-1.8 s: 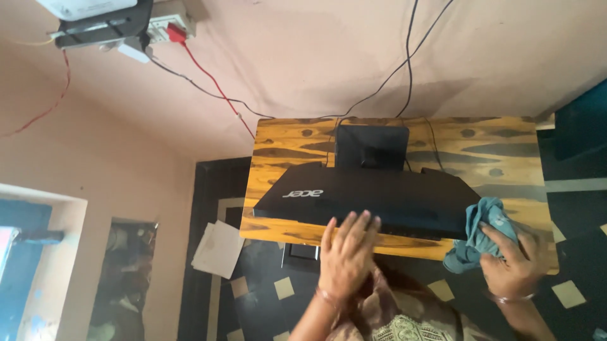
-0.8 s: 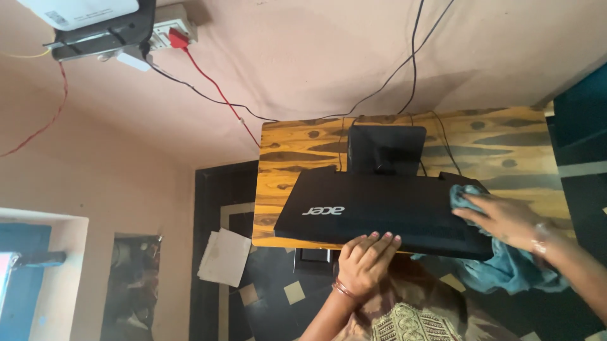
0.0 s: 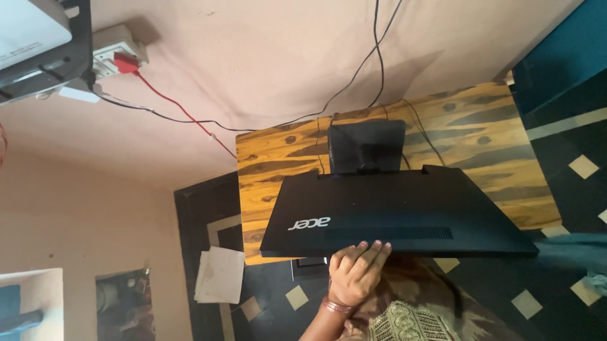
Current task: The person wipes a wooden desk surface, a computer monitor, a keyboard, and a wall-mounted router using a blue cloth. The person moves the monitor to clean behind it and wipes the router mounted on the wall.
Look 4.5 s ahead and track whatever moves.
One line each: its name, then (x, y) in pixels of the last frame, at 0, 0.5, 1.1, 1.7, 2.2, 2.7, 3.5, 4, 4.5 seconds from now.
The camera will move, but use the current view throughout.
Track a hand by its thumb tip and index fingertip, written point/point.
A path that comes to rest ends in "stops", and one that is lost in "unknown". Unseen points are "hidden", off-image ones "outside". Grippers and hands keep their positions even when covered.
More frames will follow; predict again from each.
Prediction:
blue cloth: (574, 254) (417, 204) (374, 196) (489, 200) (359, 203) (322, 193) (361, 181) (411, 202) (484, 219)
black Acer monitor: (384, 210) (379, 214) (387, 217) (388, 217) (389, 215) (388, 216) (382, 214) (371, 213) (373, 215)
left hand: (374, 257)/(388, 245) (381, 263)/(392, 247) (383, 274)/(396, 258) (387, 271)/(399, 257) (388, 272)/(402, 257) (393, 267)/(405, 258) (385, 267)/(397, 254) (372, 267)/(384, 257) (370, 269)/(383, 255)
right hand: (510, 224)/(517, 210) (424, 204)/(415, 178) (354, 213)/(343, 196) (494, 217)/(479, 213) (354, 212)/(335, 205) (308, 203)/(297, 203) (346, 186)/(335, 182) (388, 211)/(373, 198) (454, 213)/(442, 205)

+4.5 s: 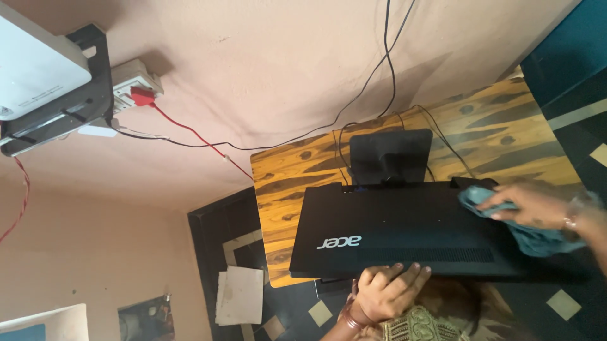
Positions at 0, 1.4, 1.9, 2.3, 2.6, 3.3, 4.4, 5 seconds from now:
blue cloth: (526, 225) (487, 123) (453, 114) (468, 144) (441, 124) (437, 147) (391, 127) (408, 119)
black Acer monitor: (413, 227) (453, 211) stops
left hand: (412, 284)/(427, 270) (455, 266)/(470, 249) (457, 263)/(472, 246) (458, 263)/(472, 246) (457, 261)/(472, 247) (460, 265)/(475, 249) stops
right hand: (492, 221)/(477, 212) (458, 148)/(445, 148) (439, 148)/(430, 148) (442, 158)/(433, 160) (444, 139)/(426, 140) (441, 149)/(424, 147) (391, 147)/(376, 154) (405, 151)/(405, 155)

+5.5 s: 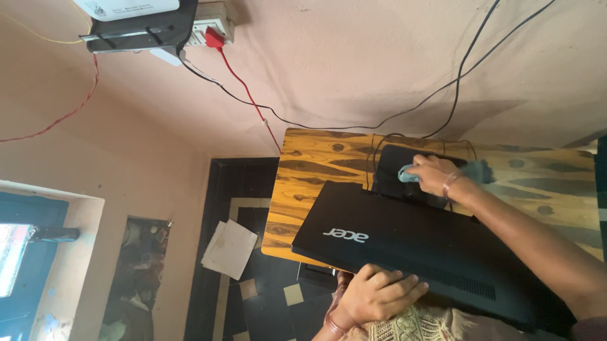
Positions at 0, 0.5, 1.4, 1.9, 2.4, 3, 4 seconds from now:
blue cloth: (446, 173) (439, 181) (453, 202) (424, 188) (433, 172) (431, 187) (397, 175)
right hand: (425, 179)/(408, 172) (441, 181)/(434, 167) (468, 202)/(454, 195) (420, 184)/(405, 174) (433, 186)/(414, 190) (442, 204)/(425, 203) (402, 185)/(395, 184)

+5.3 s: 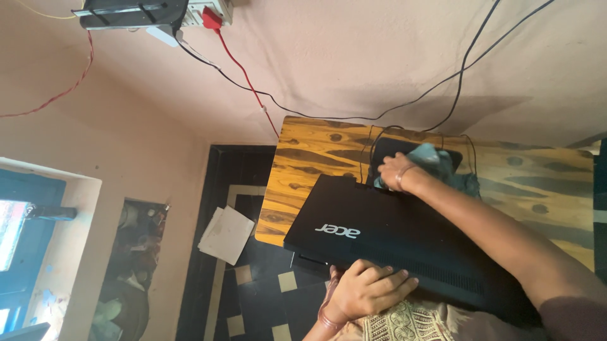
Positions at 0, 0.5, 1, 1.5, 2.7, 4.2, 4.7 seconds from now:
blue cloth: (432, 164) (426, 159) (434, 189) (467, 126) (401, 136) (529, 184) (554, 190)
black Acer monitor: (410, 239) (411, 239) (411, 239) (412, 240) (405, 246) (431, 203) (446, 159)
left hand: (398, 291)/(416, 283) (396, 288)/(413, 279) (397, 287)/(415, 279) (402, 288)/(420, 275) (391, 288)/(382, 282) (420, 208)/(445, 200) (464, 133)/(481, 122)
right hand: (391, 181)/(390, 181) (438, 171)/(418, 162) (436, 188)/(431, 186) (466, 115)/(464, 96) (406, 153)/(391, 155) (536, 204)/(530, 185) (555, 212)/(567, 198)

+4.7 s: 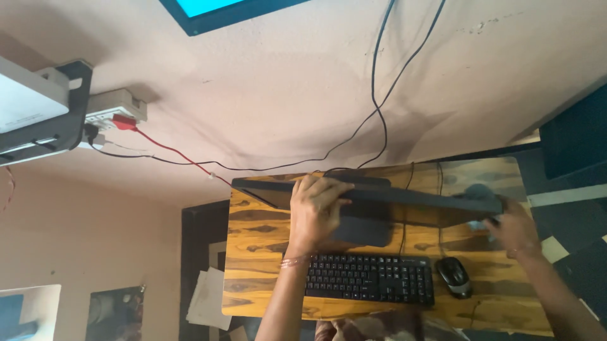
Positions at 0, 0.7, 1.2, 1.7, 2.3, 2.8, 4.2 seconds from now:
blue cloth: (482, 204) (454, 162) (456, 216) (452, 219) (494, 201) (500, 304) (357, 335)
black Acer monitor: (368, 201) (362, 197) (363, 196) (354, 201) stops
black keyboard: (365, 278) (365, 278) (365, 278) (365, 278) (346, 281) (344, 290) (336, 290)
left hand: (342, 196)/(349, 185) (344, 183)/(349, 171) (346, 184)/(349, 172) (390, 204)/(392, 183) (433, 319)/(438, 283) (402, 336)/(406, 290) outside/(302, 313)
right hand: (487, 224)/(495, 209) (443, 176)/(457, 165) (463, 206)/(463, 195) (455, 210)/(454, 198) (488, 220)/(486, 197) (486, 319)/(494, 295) outside/(351, 329)

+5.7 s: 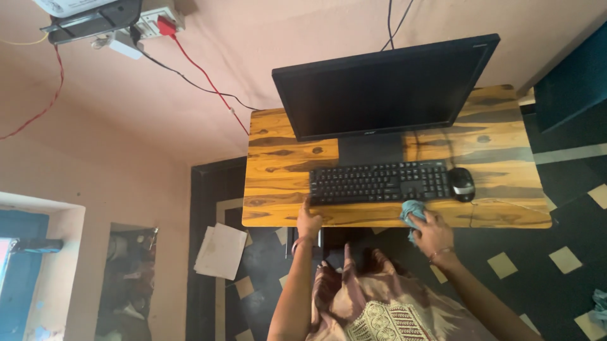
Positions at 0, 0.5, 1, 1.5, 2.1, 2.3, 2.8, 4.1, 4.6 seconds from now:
blue cloth: (413, 215) (321, 233) (294, 167) (272, 177) (251, 163) (248, 164) (277, 181) (233, 127) (174, 49)
black keyboard: (379, 183) (399, 183) stops
left hand: (320, 215)/(308, 196) (310, 221)/(290, 210) (282, 223)/(268, 200) (279, 217)/(258, 191) (281, 223)/(262, 191) (280, 222)/(260, 190) (281, 222)/(259, 191) outside unknown
right hand: (415, 231)/(410, 215) (336, 245)/(327, 238) (299, 172)/(291, 165) (280, 186)/(270, 179) (261, 172)/(246, 162) (261, 175)/(246, 162) (289, 192)/(273, 176) (242, 135)/(233, 118) (180, 57)/(166, 37)

